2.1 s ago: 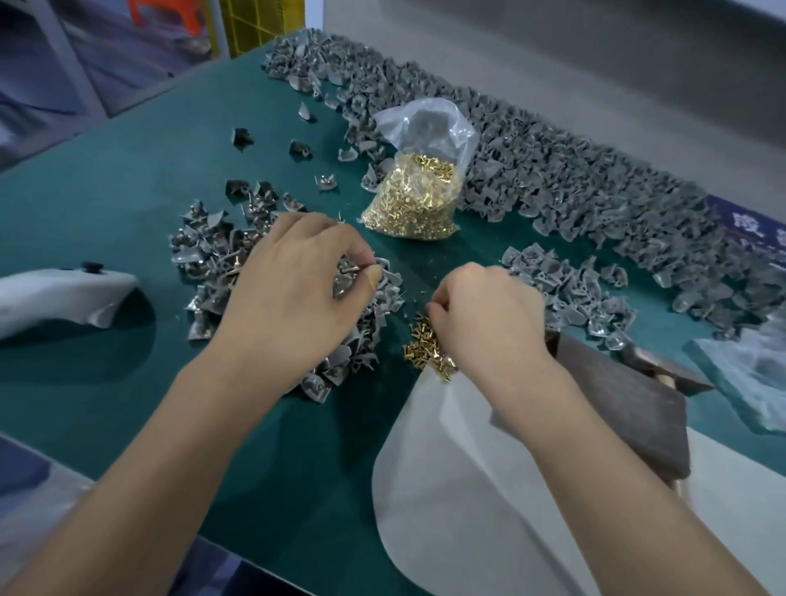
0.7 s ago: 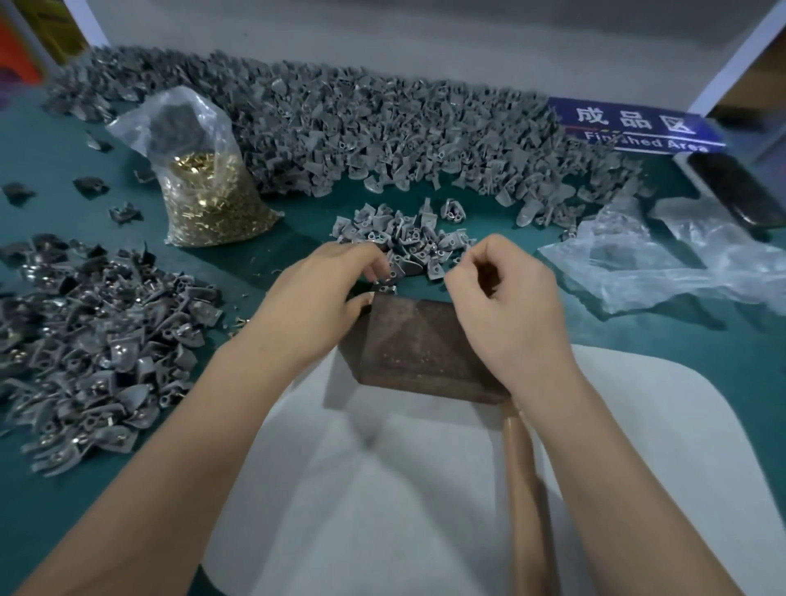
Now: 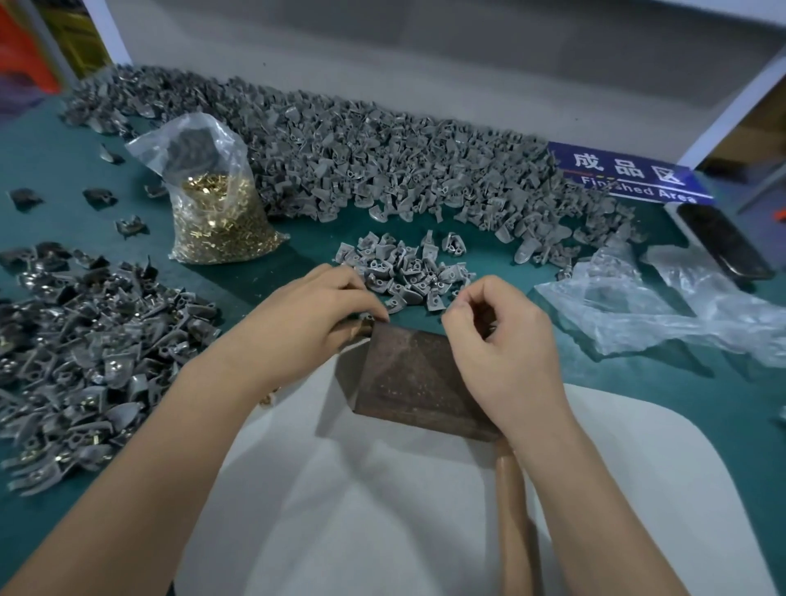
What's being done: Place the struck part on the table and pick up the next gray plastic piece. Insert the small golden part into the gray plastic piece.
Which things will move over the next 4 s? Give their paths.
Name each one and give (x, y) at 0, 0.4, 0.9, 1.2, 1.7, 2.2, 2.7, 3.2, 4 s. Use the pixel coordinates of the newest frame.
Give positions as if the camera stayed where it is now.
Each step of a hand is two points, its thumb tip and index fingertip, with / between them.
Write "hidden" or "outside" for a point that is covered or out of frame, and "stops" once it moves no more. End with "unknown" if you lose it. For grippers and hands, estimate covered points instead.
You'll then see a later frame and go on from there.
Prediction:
gray plastic piece: (366, 322) (366, 327) (421, 326) (434, 364) (421, 299) (432, 297) (436, 292) (432, 298) (432, 301)
small golden rivet: hidden hidden hidden hidden (476, 285) (450, 292) (454, 283) (440, 292) hidden
left hand: (363, 325)/(392, 313) (360, 329)/(396, 318) (402, 274)/(424, 270) (414, 282)/(416, 285) (423, 301)/(424, 299) (422, 293)/(420, 286) (419, 293)/(428, 277) (418, 302)/(426, 280) (420, 304)/(430, 290)
right hand: (456, 308)/(455, 321) (456, 309)/(457, 323) (469, 283)/(476, 321) (486, 279)/(476, 295) (478, 294)/(464, 266) (461, 288)/(463, 284) (464, 288)/(460, 269) (450, 297)/(447, 293) (446, 310)/(442, 304)

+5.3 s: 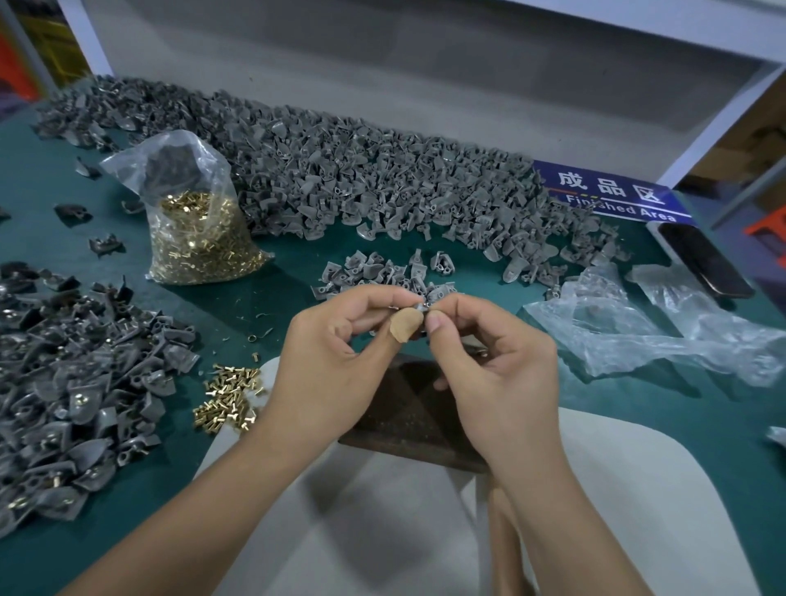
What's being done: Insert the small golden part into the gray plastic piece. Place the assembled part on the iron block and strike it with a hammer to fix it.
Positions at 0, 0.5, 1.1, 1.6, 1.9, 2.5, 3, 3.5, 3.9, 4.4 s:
wooden-handled hammer: (501, 498) (501, 498) (501, 498) (501, 498) (501, 498) (585, 453) (547, 465) (547, 459) (540, 464) (538, 463)
gray plastic piece: (422, 310) (423, 312) (422, 317) (456, 369) (448, 393) (440, 381) (438, 382) (438, 381) (435, 382) (431, 382)
small golden rivet: hidden hidden hidden (452, 361) (449, 387) hidden hidden hidden hidden hidden
left hand: (416, 313)/(418, 298) (416, 318)/(418, 302) (412, 327)/(422, 310) (446, 360)/(449, 355) (441, 386)/(442, 385) (432, 376)/(430, 374) (424, 376)/(425, 375) (426, 376)/(423, 378) (425, 375)/(422, 377) (421, 372)/(418, 373)
right hand: (433, 318)/(424, 324) (432, 318)/(426, 322) (429, 326)/(419, 334) (552, 343)/(542, 331) (499, 400)/(510, 391) (538, 402)/(533, 387) (515, 417)/(498, 378) (516, 415)/(504, 369) (514, 423)/(501, 378) (511, 424)/(499, 370)

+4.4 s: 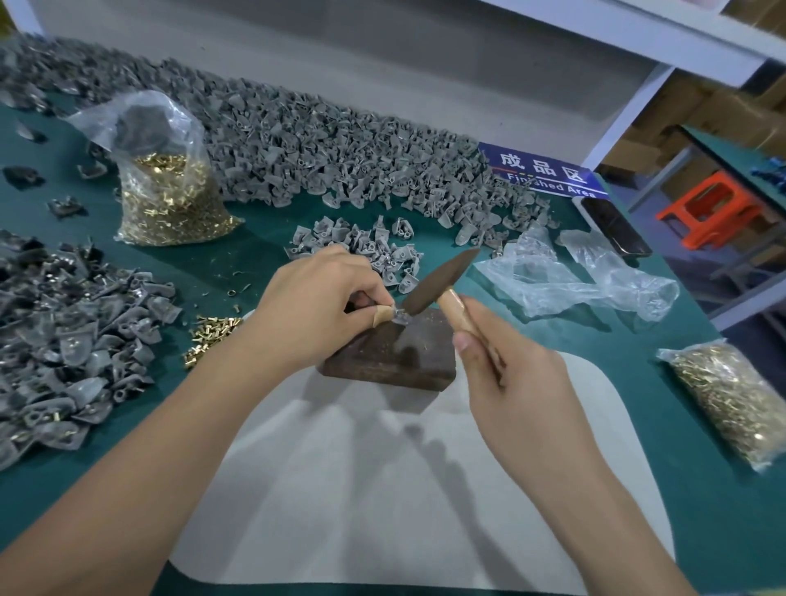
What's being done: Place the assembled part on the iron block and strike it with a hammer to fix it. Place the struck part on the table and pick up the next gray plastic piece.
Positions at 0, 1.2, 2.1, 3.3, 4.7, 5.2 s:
wooden-handled hammer: (486, 348) (499, 335) (482, 343) (476, 350) (509, 414) (509, 414)
left hand: (392, 310)/(389, 310) (392, 307)/(388, 306) (391, 310)/(388, 308) (392, 309)/(387, 306) (383, 279)/(388, 273) (398, 286)/(406, 272)
right hand: (466, 337)/(456, 298) (485, 324)/(482, 277) (470, 329)/(460, 292) (462, 334)/(453, 304) (425, 275)/(422, 269) (425, 284)/(423, 273)

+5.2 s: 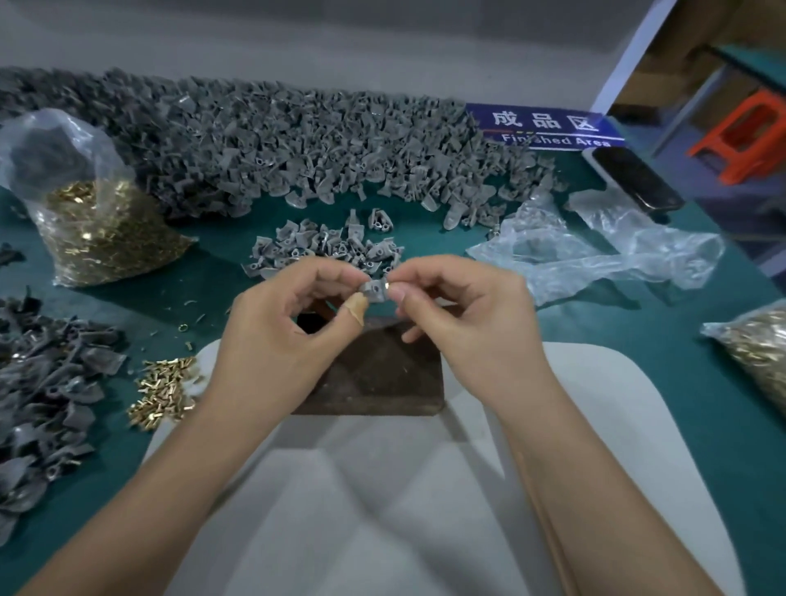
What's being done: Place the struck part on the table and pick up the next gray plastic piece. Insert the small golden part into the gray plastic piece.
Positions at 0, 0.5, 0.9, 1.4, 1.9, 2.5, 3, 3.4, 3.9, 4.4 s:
wooden-handled hammer: (516, 452) (516, 452) (516, 452) (516, 452) (516, 452) (516, 452) (516, 452) (516, 452) (509, 443) (517, 368)
gray plastic piece: (373, 290) (374, 297) (373, 291) (378, 294) (376, 293) (372, 292) (374, 298) (373, 284) (383, 301) (381, 329)
left hand: (362, 300)/(368, 283) (367, 307)/(372, 291) (369, 303)/(371, 287) (370, 301)/(370, 286) (368, 301)/(374, 291) (368, 296)/(368, 283) (365, 304)/(374, 290) (365, 291)/(368, 275) (375, 306)/(373, 300) (366, 327)/(366, 320)
right hand: (395, 292)/(389, 281) (390, 297)/(386, 293) (387, 289)/(383, 291) (393, 295)/(387, 291) (389, 300)/(384, 306) (384, 297)/(376, 301) (389, 301)/(381, 307) (388, 293)/(379, 290) (472, 335)/(494, 339) (496, 331)/(501, 316)

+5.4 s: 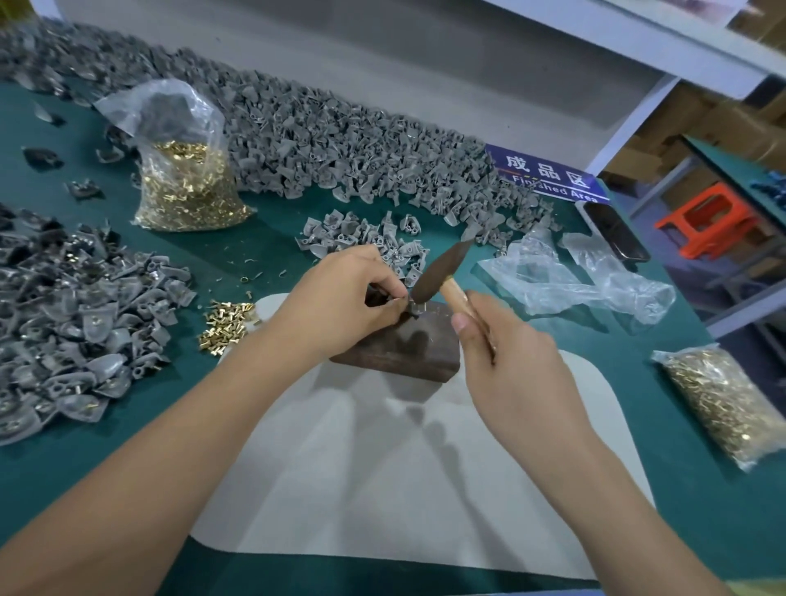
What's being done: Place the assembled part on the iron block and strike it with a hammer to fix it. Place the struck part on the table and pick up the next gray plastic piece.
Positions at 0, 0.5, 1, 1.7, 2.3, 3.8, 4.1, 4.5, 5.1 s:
wooden-handled hammer: (484, 334) (494, 319) (507, 402) (474, 406) stops
gray plastic piece: hidden hidden hidden hidden hidden hidden (370, 258) (367, 264) (353, 260)
left hand: (404, 301)/(406, 297) (405, 298)/(407, 297) (406, 300)/(410, 297) (333, 285)/(328, 288) (119, 304)/(109, 299) (245, 245)/(246, 249) (372, 230)/(372, 240) (366, 240)/(363, 246) (350, 256)/(346, 260)
right hand: (465, 312)/(460, 317) (478, 302)/(472, 302) (493, 320)/(491, 356) (410, 288)/(402, 291) (251, 279)/(245, 280) (378, 237)/(376, 227) (427, 260)/(432, 252) (408, 260)/(409, 250) (411, 268)/(413, 248)

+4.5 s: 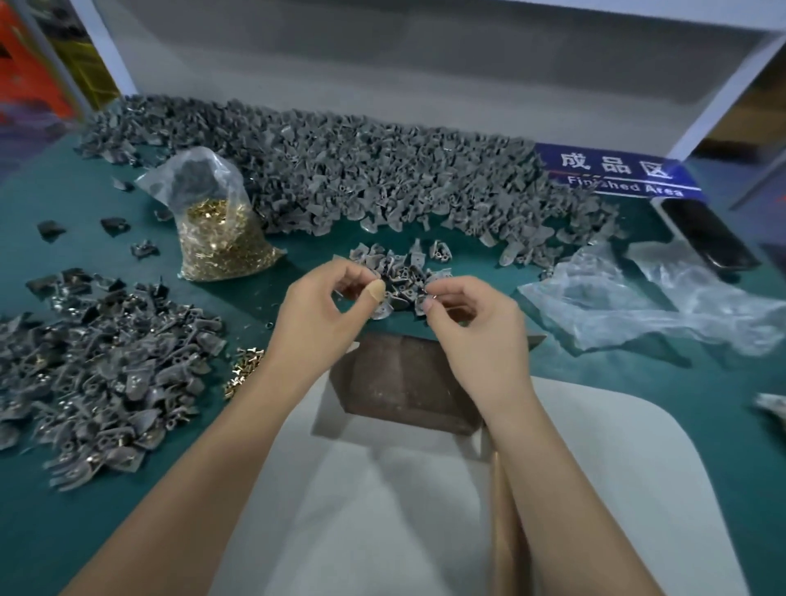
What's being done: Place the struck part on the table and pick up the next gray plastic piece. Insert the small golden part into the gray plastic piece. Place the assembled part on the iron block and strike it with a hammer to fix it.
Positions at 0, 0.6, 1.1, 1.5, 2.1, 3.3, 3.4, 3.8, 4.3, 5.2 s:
wooden-handled hammer: (504, 469) (504, 469) (504, 469) (504, 469) (504, 469) (504, 469) (504, 469) (504, 469) (504, 469) (511, 375)
gray plastic piece: (382, 307) (371, 301) (383, 301) (414, 295) (417, 310) (418, 308) (416, 307) (415, 303) (430, 331) (420, 349)
small golden rivet: hidden hidden (416, 307) (428, 294) (422, 303) hidden hidden (424, 303) (429, 325) (420, 344)
left hand: (380, 282)/(377, 288) (368, 297)/(364, 301) (374, 306)/(372, 299) (402, 307)/(401, 292) (408, 315)/(410, 301) (419, 312)/(418, 298) (416, 313)/(420, 299) (415, 309)/(415, 298) (418, 326)/(416, 324) (410, 345)/(410, 344)
right hand: (427, 300)/(426, 290) (429, 310)/(427, 290) (423, 315)/(418, 307) (438, 299)/(434, 288) (432, 304)/(429, 306) (427, 311)/(422, 310) (424, 312)/(420, 309) (429, 312)/(422, 300) (502, 293)/(489, 291) (491, 349)/(482, 358)

